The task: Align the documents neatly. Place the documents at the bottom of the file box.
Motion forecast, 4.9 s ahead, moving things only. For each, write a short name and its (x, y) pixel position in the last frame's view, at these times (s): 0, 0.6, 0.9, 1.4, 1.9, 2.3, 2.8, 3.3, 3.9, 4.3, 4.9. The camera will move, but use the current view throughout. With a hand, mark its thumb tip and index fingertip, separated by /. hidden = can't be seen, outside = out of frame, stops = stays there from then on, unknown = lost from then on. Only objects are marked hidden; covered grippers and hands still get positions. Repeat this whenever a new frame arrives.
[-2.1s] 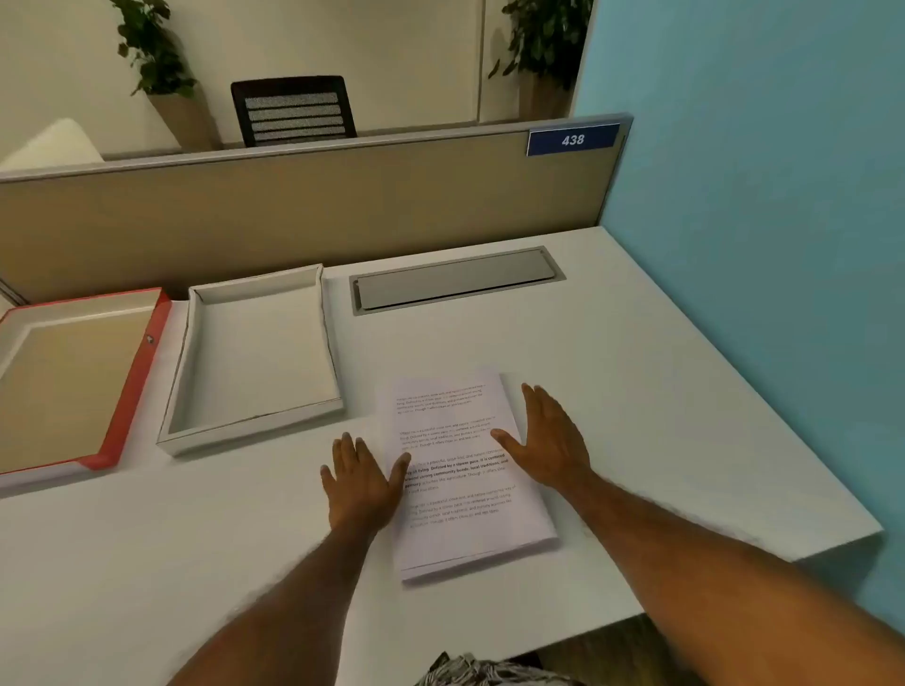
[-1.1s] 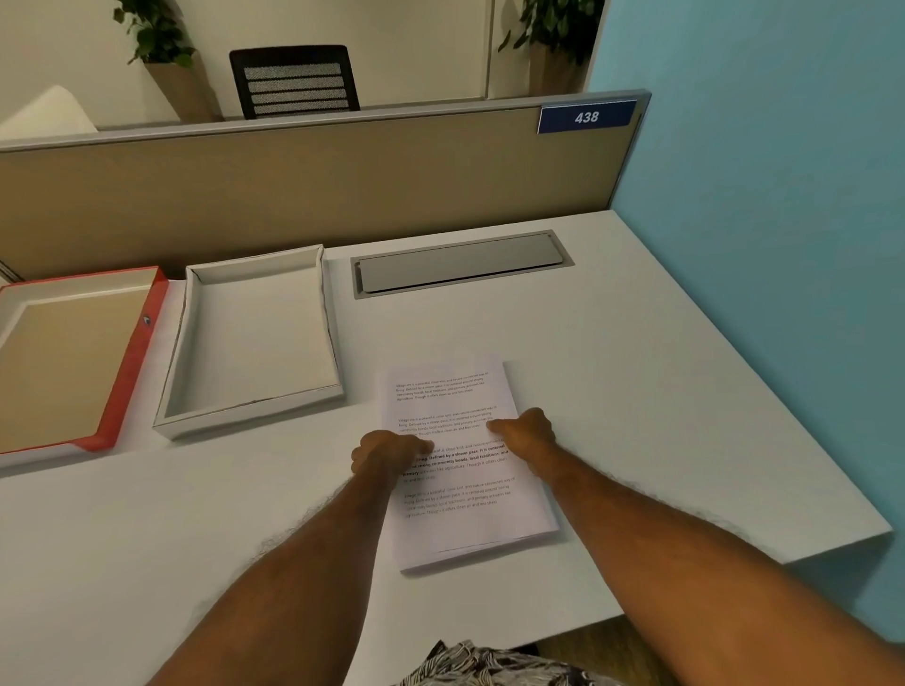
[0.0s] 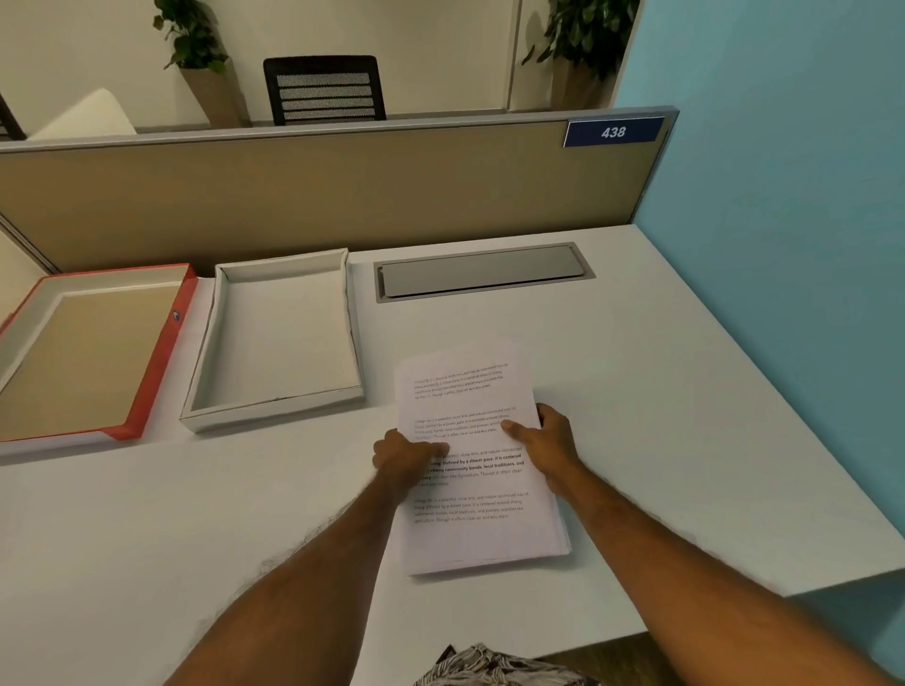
stack of printed papers: (474, 453) (474, 391) (476, 379) (483, 392) (483, 390) (485, 386) (482, 386) (474, 387) (452, 366) (422, 408) (319, 340)
left hand: (447, 442)/(413, 438) (431, 371)/(407, 356) (424, 376)/(404, 356) (395, 310)/(410, 327) (385, 307)/(414, 331) (404, 354)/(410, 344) (417, 398)/(412, 380) (412, 420)/(411, 405) (392, 378)/(385, 377) (362, 409)/(355, 391) (254, 338)/(260, 332)
right hand: (504, 423)/(510, 411) (518, 376)/(530, 357) (518, 371)/(532, 350) (561, 307)/(554, 314) (566, 277)/(555, 290) (554, 344)/(547, 337) (541, 376)/(547, 363) (532, 395)/(534, 386) (512, 349)/(515, 354) (477, 388)/(478, 395) (371, 315)/(376, 324)

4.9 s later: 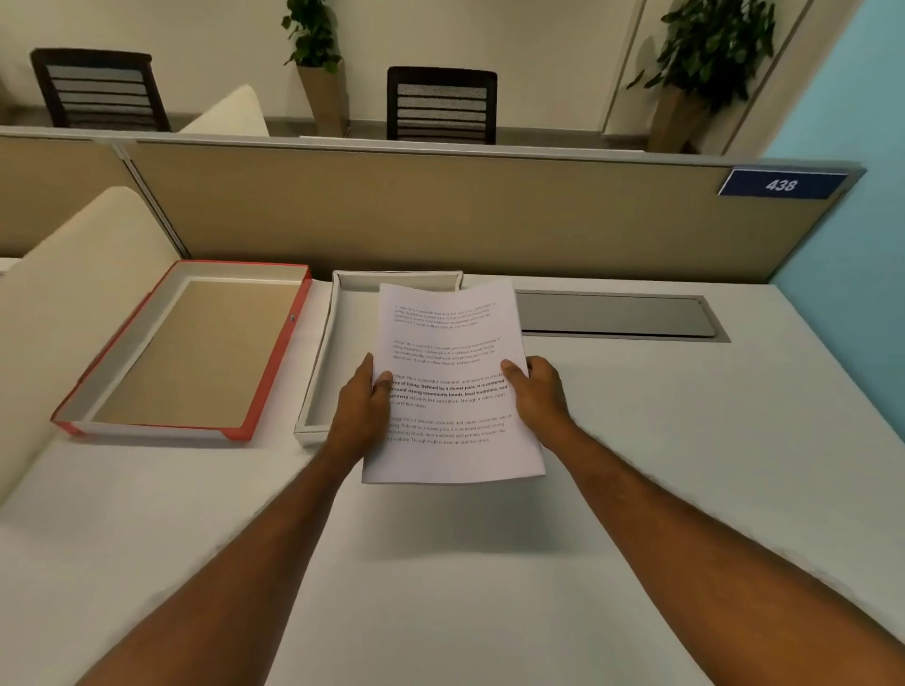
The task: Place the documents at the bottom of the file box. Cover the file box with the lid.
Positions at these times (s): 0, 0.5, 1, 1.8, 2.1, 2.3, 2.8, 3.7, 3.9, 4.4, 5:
stack of printed papers: (450, 379) (396, 340) (393, 346) (389, 346) (381, 352) stops
red-edged file box lid: (201, 347) (201, 347) (201, 347) (201, 347) (201, 347) (201, 347) (201, 347) (211, 348) (205, 349) (210, 324) (271, 228)
left hand: (389, 370)/(390, 360) (347, 327)/(352, 326) (355, 339)/(351, 338) (374, 355)/(361, 343) (359, 370)/(332, 344) (322, 386)/(289, 360) (202, 400)/(150, 391) (139, 414)/(63, 417) (130, 403)/(52, 396) (129, 358)/(93, 361) (265, 336)/(210, 304)
right hand: (508, 362)/(508, 370) (446, 321)/(451, 331) (434, 335)/(440, 341) (402, 367)/(424, 341) (379, 392)/(408, 348) (349, 412)/(380, 360) (264, 434)/(286, 371) (217, 429)/(248, 392) (222, 419)/(253, 395) (244, 405)/(277, 388) (170, 247)/(232, 253)

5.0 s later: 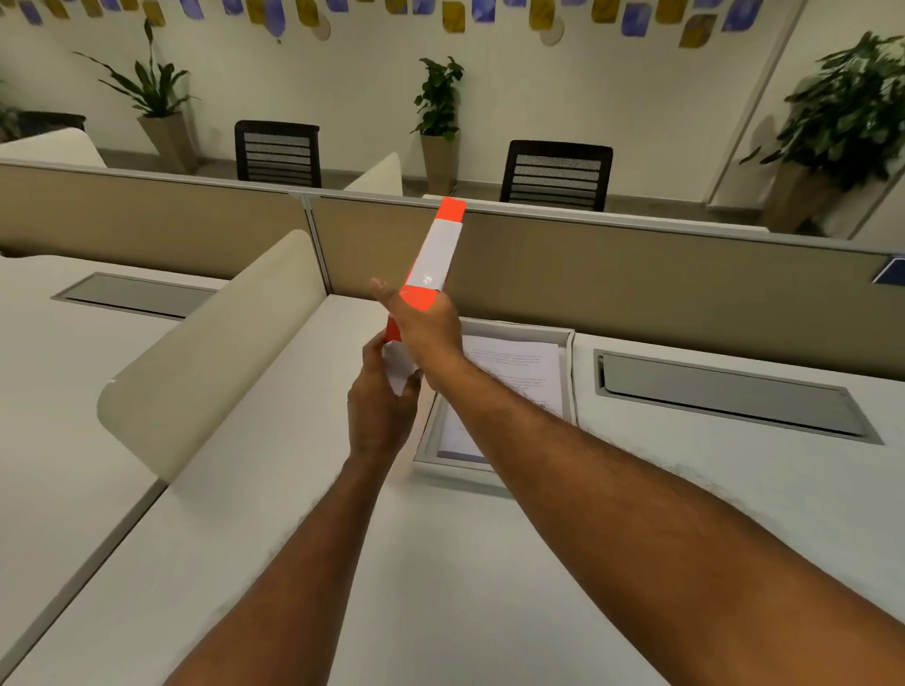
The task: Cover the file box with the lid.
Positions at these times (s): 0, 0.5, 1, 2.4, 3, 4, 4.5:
red-edged file box lid: (427, 276) (455, 321) (497, 342) (506, 380) (506, 391) (507, 401) (506, 404)
left hand: (422, 368)/(384, 335) (359, 378)/(354, 385) (409, 368)/(416, 361) (421, 411)/(433, 406) (425, 436)/(425, 428) (482, 422)/(460, 393) (484, 421)/(460, 388)
right hand: (374, 287)/(408, 295) (511, 329)/(517, 325) (584, 377)/(592, 362) (587, 430)/(590, 411) (581, 457)/(581, 438) (551, 422)/(568, 396) (537, 392)/(562, 372)

